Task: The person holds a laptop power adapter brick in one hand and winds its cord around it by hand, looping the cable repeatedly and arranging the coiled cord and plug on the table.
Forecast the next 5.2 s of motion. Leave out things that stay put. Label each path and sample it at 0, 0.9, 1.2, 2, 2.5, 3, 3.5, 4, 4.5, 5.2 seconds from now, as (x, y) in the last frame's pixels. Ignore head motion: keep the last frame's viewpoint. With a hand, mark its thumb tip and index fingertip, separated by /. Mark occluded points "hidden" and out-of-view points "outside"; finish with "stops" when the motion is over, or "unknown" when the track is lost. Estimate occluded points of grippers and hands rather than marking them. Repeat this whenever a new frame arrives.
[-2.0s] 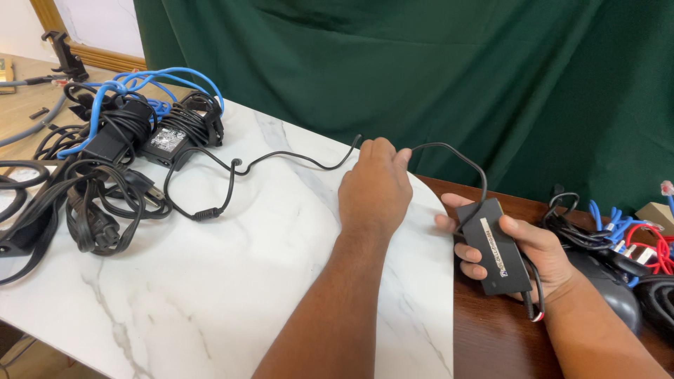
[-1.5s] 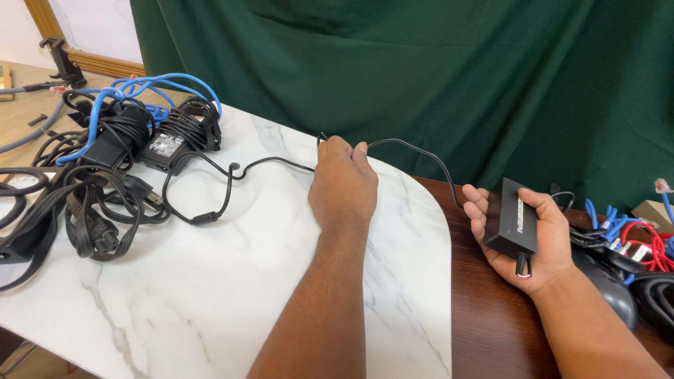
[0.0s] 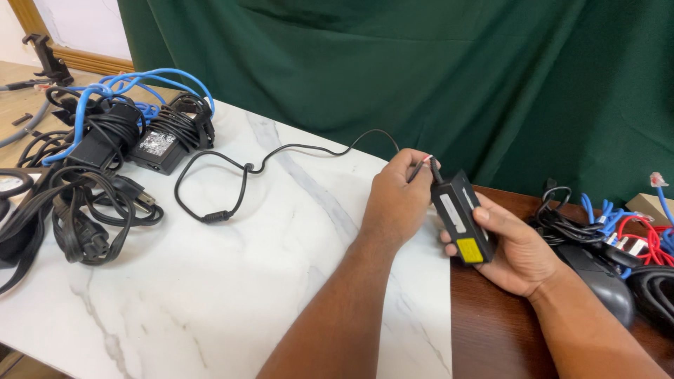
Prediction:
black power adapter with yellow sticker and cord: (463, 219) (489, 265) (496, 275) (541, 269) (526, 252) (497, 291) (539, 321) (530, 279) (494, 255) (527, 325)
left hand: (431, 163)/(437, 166) (464, 210)/(454, 201) (463, 188)/(448, 196) (463, 233)/(459, 241) (482, 236)/(469, 234) (510, 216)/(485, 211) (490, 193)/(460, 210) (473, 221)/(466, 228) (476, 230)/(458, 245) (467, 189)/(435, 219)
right hand: (476, 205)/(444, 195) (483, 195)/(467, 192) (473, 195)/(463, 206) (543, 204)/(488, 153) (544, 205)/(507, 167) (483, 221)/(468, 231) (516, 197)/(511, 273) (538, 174)/(515, 151) (502, 193)/(476, 194) (489, 218)/(491, 283)

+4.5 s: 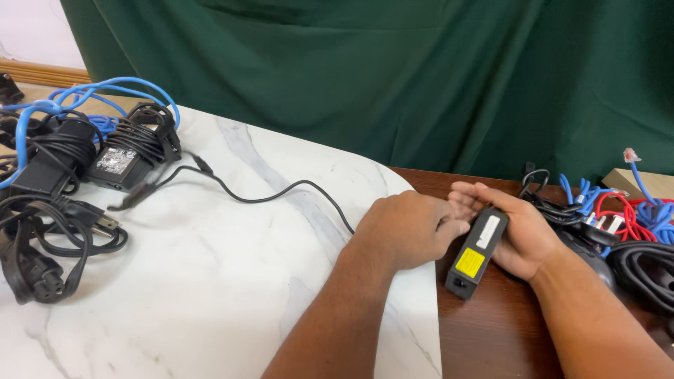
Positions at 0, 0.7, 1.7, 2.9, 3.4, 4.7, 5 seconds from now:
black power adapter with yellow sticker and cord: (477, 251) (515, 327) (525, 315) (486, 257) (531, 314) (465, 230) (454, 263)
left hand: (458, 228)/(441, 244) (446, 186)/(415, 218) (465, 168)/(448, 212) (457, 231)/(439, 242) (495, 225)/(457, 214) (436, 234)/(425, 242) (446, 227)/(430, 226)
right hand: (482, 185)/(456, 187) (469, 218)/(476, 287) (457, 181)/(449, 268) (484, 182)/(451, 173) (469, 189)/(443, 232) (481, 169)/(461, 160) (459, 187)/(434, 185)

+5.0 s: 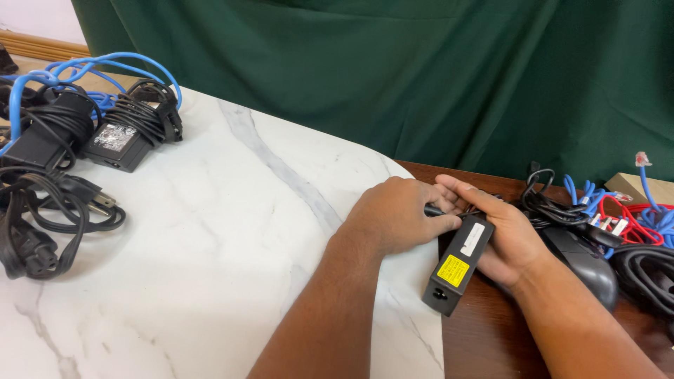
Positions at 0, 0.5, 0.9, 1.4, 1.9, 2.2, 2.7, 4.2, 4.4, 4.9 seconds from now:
black power adapter with yellow sticker and cord: (460, 263) (489, 307) (523, 330) (522, 334) (508, 328) (516, 325) (526, 321) (505, 303) (496, 300) (466, 296)
left hand: (455, 226)/(437, 224) (465, 188)/(438, 227) (472, 162)/(449, 217) (469, 172)/(455, 223) (471, 180)/(463, 211) (459, 177)/(450, 220) (454, 168)/(444, 212) (453, 211)/(458, 230) (454, 212)/(464, 226) (447, 202)/(434, 191)
right hand: (468, 186)/(441, 183) (455, 186)/(432, 223) (480, 199)/(478, 283) (447, 232)/(483, 287) (464, 216)/(495, 266) (458, 221)/(488, 263) (482, 196)/(515, 244) (477, 187)/(488, 228) (472, 184)/(480, 226) (453, 184)/(440, 213)

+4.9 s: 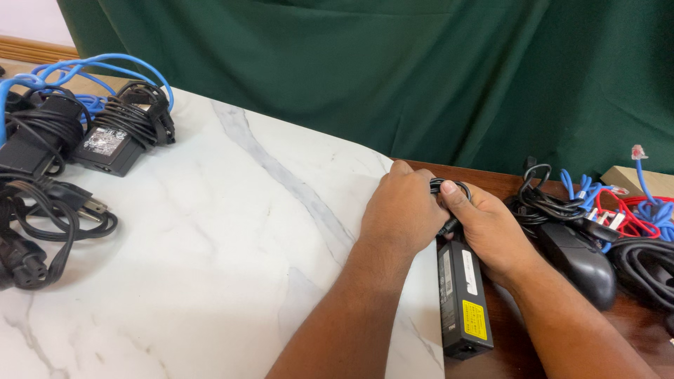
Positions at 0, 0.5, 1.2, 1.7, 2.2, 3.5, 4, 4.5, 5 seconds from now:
black power adapter with yellow sticker and cord: (463, 295) (465, 289) (466, 300) (463, 291) (465, 291) (469, 283) (463, 284) (479, 276) (515, 214)
left hand: (443, 200)/(429, 189) (445, 193)/(438, 170) (454, 188)/(446, 195) (420, 169)/(415, 179) (423, 175)/(422, 179) (433, 213)/(422, 176) (440, 192)/(429, 169) (504, 224)/(468, 184) (521, 226)/(489, 191)
right hand: (448, 181)/(436, 211) (459, 178)/(448, 208) (462, 189)/(439, 202) (431, 199)/(421, 202) (437, 195)/(429, 192) (443, 188)/(423, 174) (451, 179)/(431, 172) (497, 174)/(485, 174) (586, 170)/(583, 155)

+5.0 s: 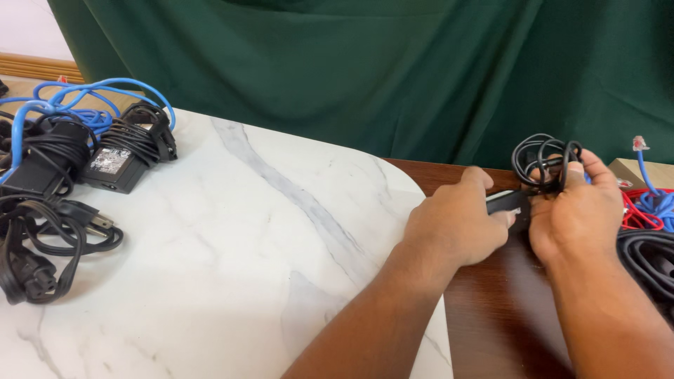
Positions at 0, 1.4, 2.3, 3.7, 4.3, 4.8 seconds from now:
black power adapter with yellow sticker and cord: (508, 208) (607, 222) stops
black power adapter with worn white label and strapped cord: (123, 155) (123, 155) (123, 155) (211, 153) (399, 196) (409, 202)
left hand: (511, 219)/(481, 187) (599, 244)/(588, 219) (298, 175)/(272, 160) (239, 167)/(178, 144) (393, 165)/(373, 172) (390, 164)/(389, 165)
right hand: (577, 162)/(573, 148) outside (322, 171)/(312, 171) (332, 171)/(324, 171) (418, 170)/(405, 164) (440, 167)/(425, 169)

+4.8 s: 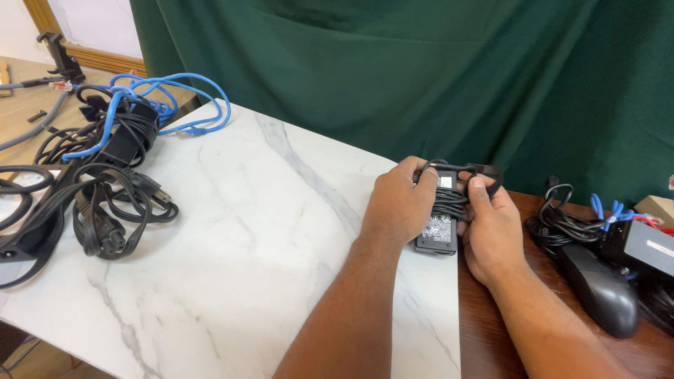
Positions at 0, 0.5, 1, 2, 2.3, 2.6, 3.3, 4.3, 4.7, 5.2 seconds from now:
black power adapter with worn white label and strapped cord: (441, 211) (439, 206) (464, 208) (498, 230) (500, 234) (493, 236) (498, 248) (482, 247) (484, 244) (480, 238)
left hand: (429, 171)/(427, 173) (419, 162)/(420, 167) (455, 181)/(446, 166) (423, 160)/(414, 185) (345, 134)/(349, 151) (372, 152)/(361, 127) (419, 173)/(417, 183) (466, 190)/(413, 140) (488, 236)/(453, 221) (384, 148)/(386, 160)
right hand: (477, 179)/(462, 179) (473, 184)/(464, 184) (464, 197)/(457, 180) (510, 178)/(466, 188) (500, 193)/(457, 193) (488, 189)/(454, 198) (491, 201)/(451, 196) (490, 210)/(449, 212) (490, 208)/(451, 214) (486, 212)/(444, 208)

